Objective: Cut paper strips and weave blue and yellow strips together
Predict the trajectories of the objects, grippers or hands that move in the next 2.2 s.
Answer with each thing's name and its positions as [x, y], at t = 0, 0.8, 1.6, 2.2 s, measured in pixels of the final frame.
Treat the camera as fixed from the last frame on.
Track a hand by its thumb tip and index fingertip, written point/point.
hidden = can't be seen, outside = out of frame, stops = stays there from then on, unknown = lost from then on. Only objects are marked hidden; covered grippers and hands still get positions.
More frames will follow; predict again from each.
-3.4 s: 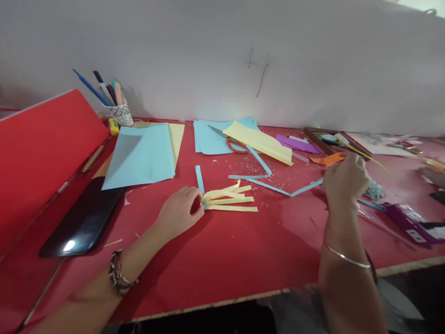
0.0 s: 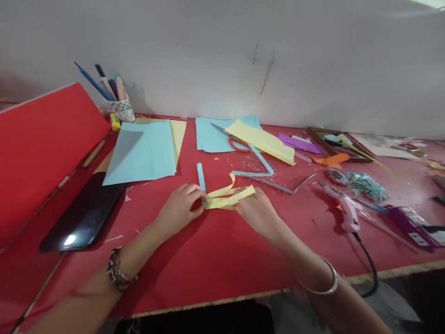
left hand: [201, 204]/[206, 204] [200, 205]/[207, 198] [200, 208]/[209, 206] [213, 201]/[214, 205]
right hand: [239, 204]/[232, 204] [237, 192]/[227, 196] [228, 199]/[211, 192] [226, 202]/[207, 194]

